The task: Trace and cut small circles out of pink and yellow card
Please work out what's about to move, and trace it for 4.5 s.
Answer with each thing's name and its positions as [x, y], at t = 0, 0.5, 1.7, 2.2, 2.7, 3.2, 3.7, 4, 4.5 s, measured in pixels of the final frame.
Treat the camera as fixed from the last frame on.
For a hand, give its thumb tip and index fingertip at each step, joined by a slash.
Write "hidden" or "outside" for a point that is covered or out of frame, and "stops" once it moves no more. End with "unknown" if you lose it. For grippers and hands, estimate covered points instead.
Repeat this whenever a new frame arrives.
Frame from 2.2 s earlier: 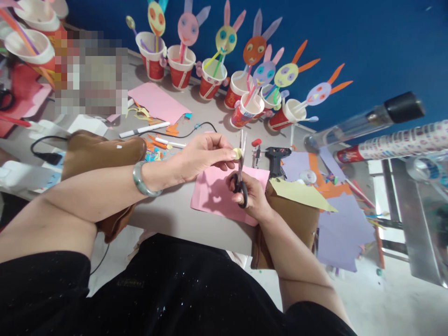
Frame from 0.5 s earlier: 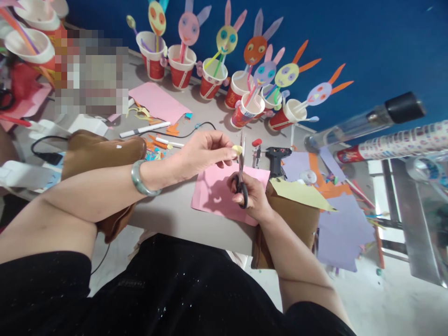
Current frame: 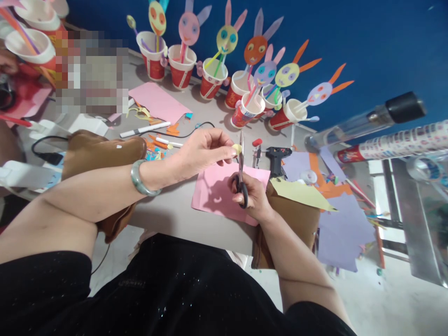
small yellow card circle: [237, 149] [236, 148] [235, 144] [234, 142] stops
left hand: [243, 152]/[230, 153] [241, 149]/[229, 150] [239, 149]/[229, 151] [237, 147]/[228, 148] [239, 141]/[227, 145] [234, 146]/[228, 149] stops

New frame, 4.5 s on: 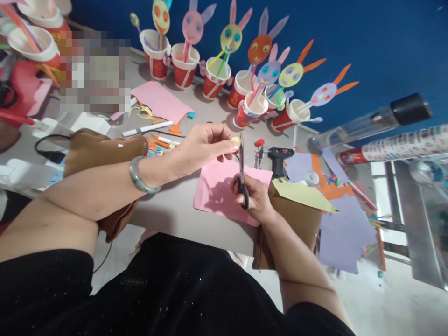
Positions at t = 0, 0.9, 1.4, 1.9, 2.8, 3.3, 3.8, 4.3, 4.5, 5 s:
small yellow card circle: [236, 142] [237, 146] [237, 147] [238, 147] [237, 144] [238, 148] stops

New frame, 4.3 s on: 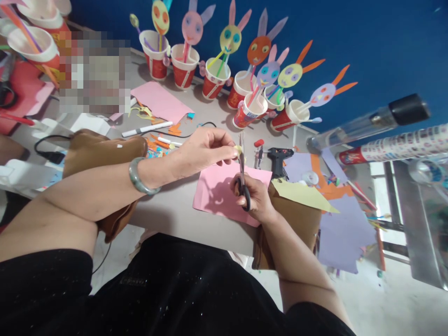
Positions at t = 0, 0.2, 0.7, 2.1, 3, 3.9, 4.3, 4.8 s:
left hand: [238, 152]/[229, 156] [238, 152]/[229, 155] [239, 138]/[232, 153] [239, 133]/[233, 151] [237, 147]/[229, 150] [240, 152]/[230, 156] [241, 149]/[227, 153] [239, 144]/[226, 151]

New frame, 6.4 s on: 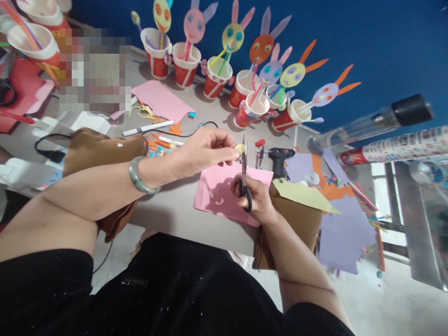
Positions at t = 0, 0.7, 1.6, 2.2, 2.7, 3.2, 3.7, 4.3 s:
black-handled scissors: [244, 175] [245, 175] [245, 176] [245, 176] [245, 175] [245, 172] [238, 174] [234, 175]
small yellow card circle: [240, 149] [239, 148] [239, 147] [238, 145] [238, 143] [196, 154] [188, 165] [182, 175]
left hand: [237, 155]/[231, 158] [241, 152]/[230, 156] [242, 149]/[228, 152] [242, 147]/[227, 150] [239, 143]/[228, 147] [192, 150]/[192, 153] [172, 152]/[176, 152] [166, 141]/[172, 139]
right hand: [238, 204]/[240, 198] [238, 205]/[242, 198] [238, 205]/[243, 198] [239, 205]/[242, 199] [239, 204]/[243, 198] [229, 191]/[239, 188] [221, 191]/[236, 190] [220, 194]/[235, 190]

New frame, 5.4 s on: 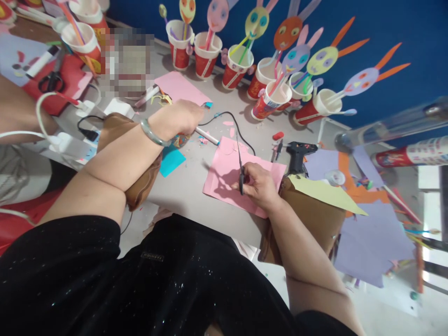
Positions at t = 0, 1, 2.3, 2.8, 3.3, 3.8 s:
black-handled scissors: [241, 167] [238, 167] [243, 160] [246, 154] [248, 154] [251, 154]
right hand: [227, 183]/[245, 182] [225, 184]/[244, 181] [231, 166]/[245, 173] [236, 159]/[246, 170] stops

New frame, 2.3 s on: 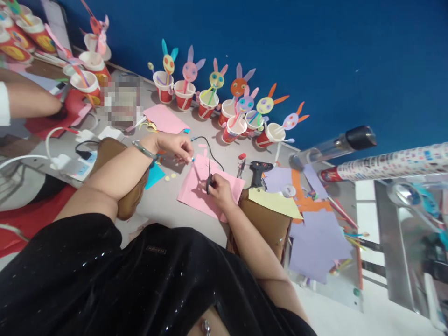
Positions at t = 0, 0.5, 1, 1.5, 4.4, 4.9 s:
left hand: [190, 167]/[183, 166] [171, 159]/[169, 160] [172, 177]/[181, 142] [169, 176]/[185, 144] unknown

